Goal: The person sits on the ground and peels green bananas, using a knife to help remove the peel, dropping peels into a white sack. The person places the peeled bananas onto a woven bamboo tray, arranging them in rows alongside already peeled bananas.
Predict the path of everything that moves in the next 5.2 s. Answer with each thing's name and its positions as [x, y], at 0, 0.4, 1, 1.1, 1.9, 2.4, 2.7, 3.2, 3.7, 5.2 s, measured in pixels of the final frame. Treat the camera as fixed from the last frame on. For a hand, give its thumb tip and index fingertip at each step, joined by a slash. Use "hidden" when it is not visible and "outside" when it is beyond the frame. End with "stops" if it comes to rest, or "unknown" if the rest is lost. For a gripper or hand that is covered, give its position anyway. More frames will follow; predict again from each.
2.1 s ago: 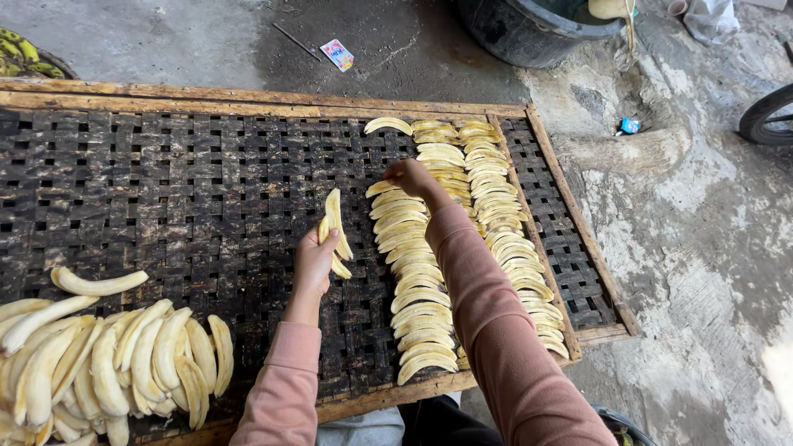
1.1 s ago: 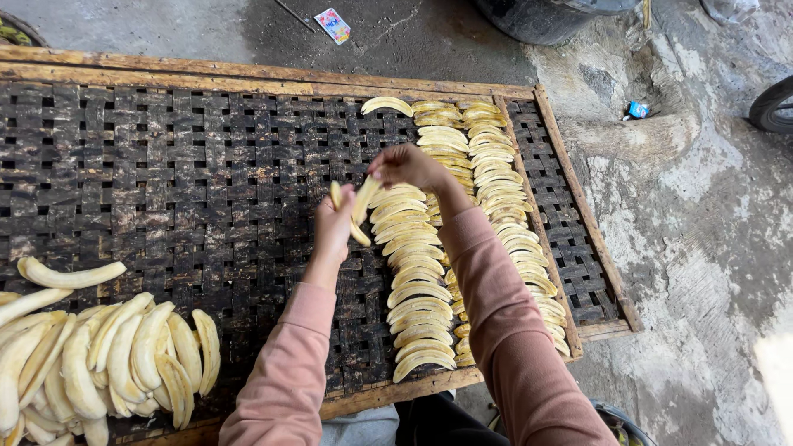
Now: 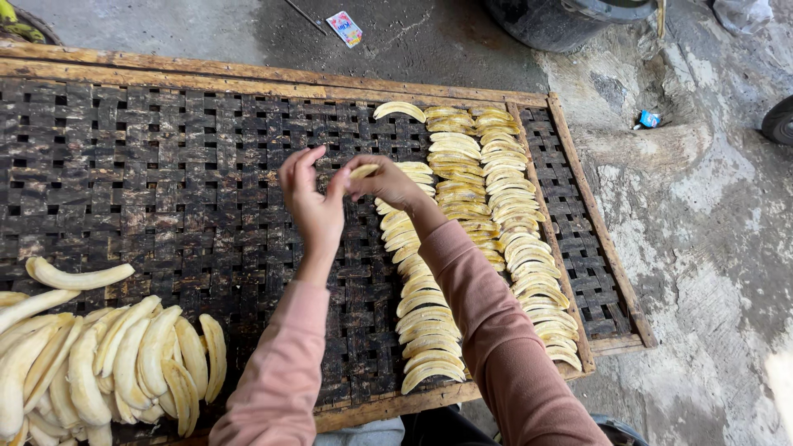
peeled banana slice: [364, 171] [398, 156] stops
peeled banana slice: [216, 357] [216, 357] [216, 357] [212, 345] [198, 362] [248, 347] [326, 227] [393, 148] [392, 137] [392, 137]
peeled banana slice: [193, 354] [193, 354] [193, 354] [193, 354] [191, 356] [227, 314] [255, 297] [293, 291] [304, 243] [318, 253]
peeled banana slice: [181, 394] [181, 394] [181, 394] [181, 394] [182, 386] [197, 329] [222, 294] [257, 284] [274, 245] [290, 257]
left hand: [343, 168]/[325, 150] [216, 307]/[204, 299] [224, 385]/[171, 385] [227, 386]/[172, 379] [221, 375]/[202, 359] [249, 298]/[248, 291] [273, 277]/[267, 272] [286, 288]/[294, 274] [309, 239]/[308, 233] [332, 266]/[319, 261]
right hand: [346, 181]/[342, 174] [414, 146]/[407, 141] [232, 321]/[247, 301] [225, 334]/[238, 301] [181, 338]/[205, 325] [262, 311]/[262, 291] [338, 212]/[338, 207] [398, 140]/[390, 136] [327, 256]/[320, 228] [323, 248]/[314, 245]

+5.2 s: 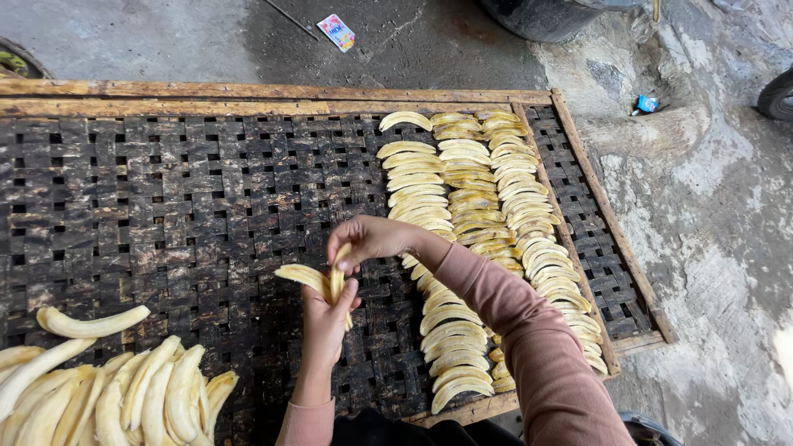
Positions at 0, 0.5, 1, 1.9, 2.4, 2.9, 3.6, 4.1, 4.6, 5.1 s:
peeled banana slice: [337, 275] [396, 135] [412, 138] [404, 134] stops
peeled banana slice: [306, 278] [247, 324] [258, 324] [381, 142] [400, 123] [397, 128] [402, 120] stops
left hand: [348, 282]/[333, 276] [288, 315]/[272, 308] [298, 319]/[284, 308] [284, 320]/[263, 306] [188, 398]/[163, 398] [171, 404]/[148, 407] [156, 409]/[128, 410] outside [413, 253]/[392, 207] [443, 169]/[429, 136]
right hand: [338, 265]/[328, 262] [409, 121]/[410, 117] [377, 157]/[373, 154] [395, 148]/[388, 138] [405, 110]/[402, 109] [407, 120]/[419, 117] [452, 109]/[443, 87] [446, 278]/[451, 238] [486, 388]/[500, 334] [507, 401]/[525, 348]

